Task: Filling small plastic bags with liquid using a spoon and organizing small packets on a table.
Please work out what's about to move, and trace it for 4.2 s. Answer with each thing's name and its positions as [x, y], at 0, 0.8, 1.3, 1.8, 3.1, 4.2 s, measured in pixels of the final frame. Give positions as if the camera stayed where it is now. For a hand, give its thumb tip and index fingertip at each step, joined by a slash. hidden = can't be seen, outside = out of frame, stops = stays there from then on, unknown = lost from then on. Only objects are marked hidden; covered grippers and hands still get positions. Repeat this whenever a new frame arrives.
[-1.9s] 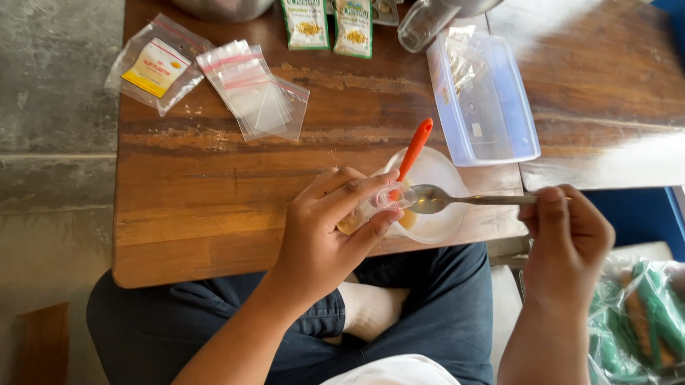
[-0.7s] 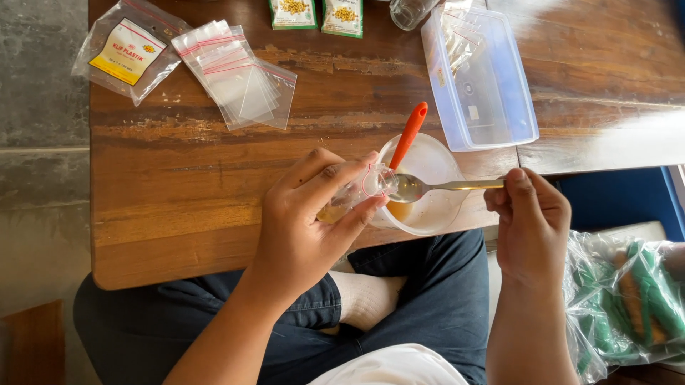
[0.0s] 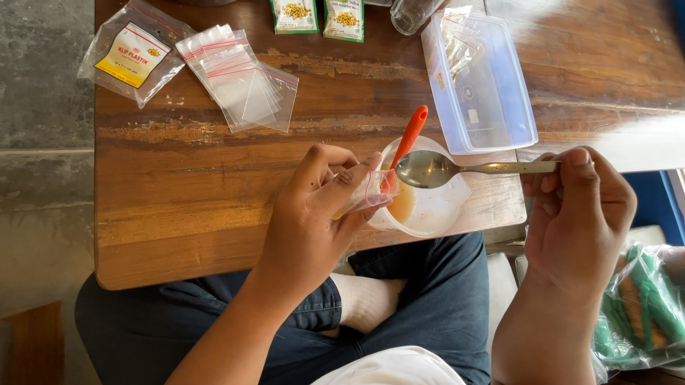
metal spoon: [479, 168] [463, 168] [449, 184] [498, 190] [451, 196] [440, 202]
small clear zip bag: [362, 192] [353, 193] [357, 192] [362, 197] [336, 208] [358, 245]
left hand: [382, 198]/[381, 155] [384, 197]/[376, 156] [381, 194]/[379, 154] [367, 188]/[380, 172] [380, 208]/[384, 225] [385, 246]/[361, 243]
right hand: [581, 152]/[551, 186] [554, 147]/[522, 176] [543, 191]/[515, 198] [597, 209]/[556, 216] [505, 187]/[489, 215] [479, 194]/[467, 216]

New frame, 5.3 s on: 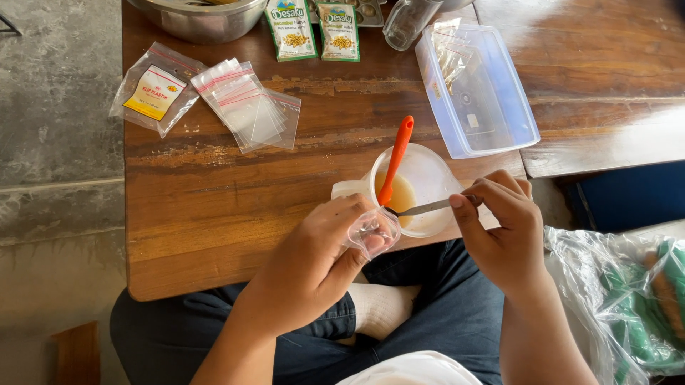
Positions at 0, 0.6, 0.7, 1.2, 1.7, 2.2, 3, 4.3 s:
metal spoon: [428, 207] [427, 206] [428, 207] [416, 189] [414, 189] [414, 189] [418, 188] [439, 200]
small clear zip bag: [371, 232] [380, 235] [381, 236] [376, 233] [378, 253] [378, 223] [365, 215] [352, 202]
left hand: [372, 241]/[387, 229] [378, 251]/[379, 240] [378, 250]/[381, 241] [372, 250]/[370, 240] [391, 265]/[381, 264] [389, 247]/[395, 198] [377, 238]/[376, 192] [372, 210]/[364, 186]
right hand: [452, 197]/[459, 215] [446, 196]/[462, 216] [453, 194]/[464, 214] [438, 174]/[456, 187] [418, 246]/[408, 253] [427, 225]/[429, 230] [440, 170]/[446, 187] [485, 185]/[475, 214]

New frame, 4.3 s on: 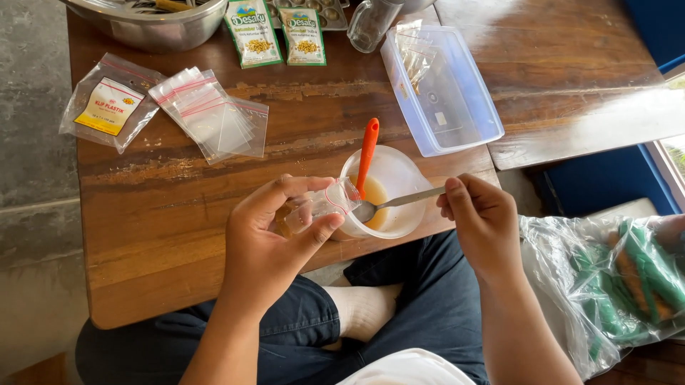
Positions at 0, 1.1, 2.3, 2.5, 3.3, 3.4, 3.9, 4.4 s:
metal spoon: [409, 199] [415, 185] [420, 188] [436, 184] [425, 184] [420, 182] [421, 186] [443, 183]
small clear zip bag: [320, 207] [325, 209] [333, 217] [318, 233] [346, 200] stops
left hand: [341, 214]/[331, 191] [353, 221]/[342, 186] [356, 222]/[344, 196] [322, 238]/[320, 215] [358, 210]/[337, 186] [359, 211]/[337, 187] [364, 215]/[339, 184] [368, 214]/[348, 180]
right hand: [452, 181]/[445, 210] [486, 161]/[462, 194] [500, 167]/[463, 193] [508, 168]/[479, 192] [454, 164]/[464, 194] [458, 157]/[469, 190] [475, 147]/[472, 184] [510, 151]/[505, 178]

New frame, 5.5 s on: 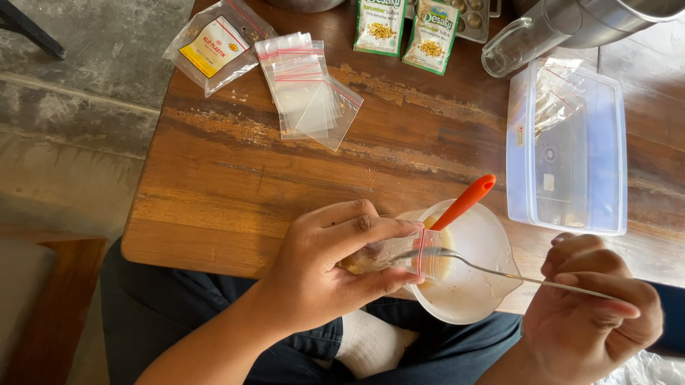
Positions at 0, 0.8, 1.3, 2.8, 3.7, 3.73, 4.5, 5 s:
metal spoon: [503, 275] [466, 281] [457, 291] stops
small clear zip bag: [391, 255] [373, 222] [427, 72] [435, 76] [442, 80] stops
left hand: [419, 282]/[417, 226] [387, 237]/[374, 216] [451, 39]/[427, 46] [433, 51]/[434, 48] [445, 55]/[440, 54] [444, 56]/[438, 55] [459, 68]/[453, 64] [454, 70]/[449, 68]
right hand: [624, 310]/[573, 289] [502, 283]/[508, 298] [623, 107]/[588, 127] [426, 96]/[434, 82] [466, 68]/[464, 73] [466, 68]/[464, 72] [455, 70]/[453, 70] [450, 72]/[453, 68]

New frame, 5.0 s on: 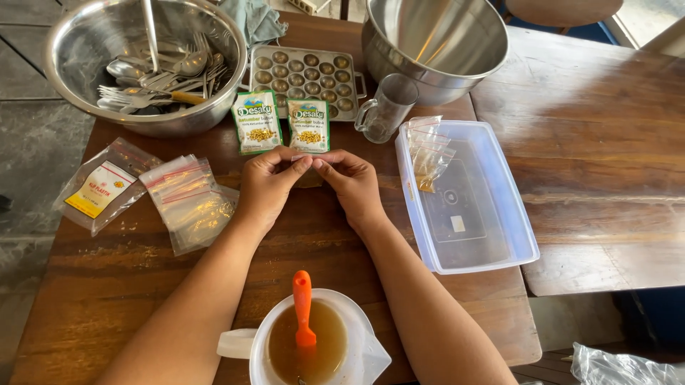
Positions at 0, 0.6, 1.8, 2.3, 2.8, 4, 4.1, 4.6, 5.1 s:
small clear zip bag: [308, 169] [310, 169] [315, 166] [308, 172] [305, 166] [307, 167] [308, 168] [324, 158] [319, 160]
left hand: [313, 157]/[309, 157] [311, 159]/[308, 161] [307, 154]/[303, 157] [296, 145]/[295, 144] [288, 143]/[288, 143] [293, 146]/[292, 145] [297, 148]/[295, 145] [296, 144]/[308, 138] [287, 142]/[306, 142]
right hand: [312, 159]/[315, 155] [311, 161]/[313, 158] [334, 147]/[326, 154] [296, 184]/[300, 172] [297, 178]/[295, 169] [296, 179]/[298, 170] [302, 169]/[300, 167] [338, 141]/[320, 153] [339, 143]/[311, 150]

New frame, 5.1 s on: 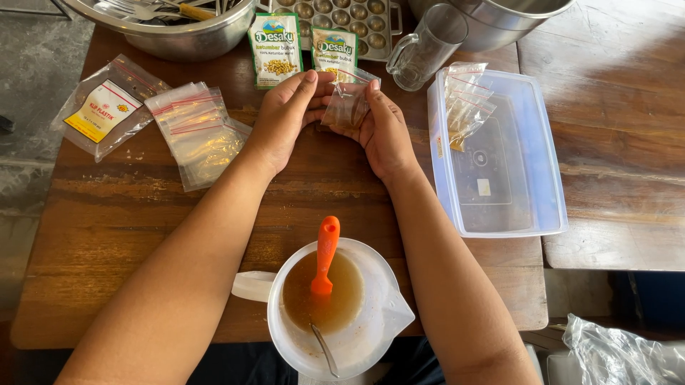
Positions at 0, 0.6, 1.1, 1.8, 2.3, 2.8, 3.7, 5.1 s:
small clear zip bag: [348, 101] [497, 116] [472, 129] stops
small clear zip bag: [234, 140] [234, 140] [234, 140] [234, 140] [234, 140] [234, 140] [238, 157] [335, 125]
left hand: [315, 73]/[335, 78] [306, 67]/[332, 75] [311, 74]/[331, 74] [314, 76]/[331, 75] [332, 94]/[349, 102] [309, 86]/[318, 86] [238, 143]/[235, 135] [335, 101]/[334, 96]
right hand: [373, 82]/[339, 88] [527, 85]/[507, 93] [489, 120]/[485, 115] [499, 117]/[497, 108] [361, 118]/[354, 114] [367, 111]/[362, 109] [364, 114]/[359, 109] [343, 105]/[337, 106]

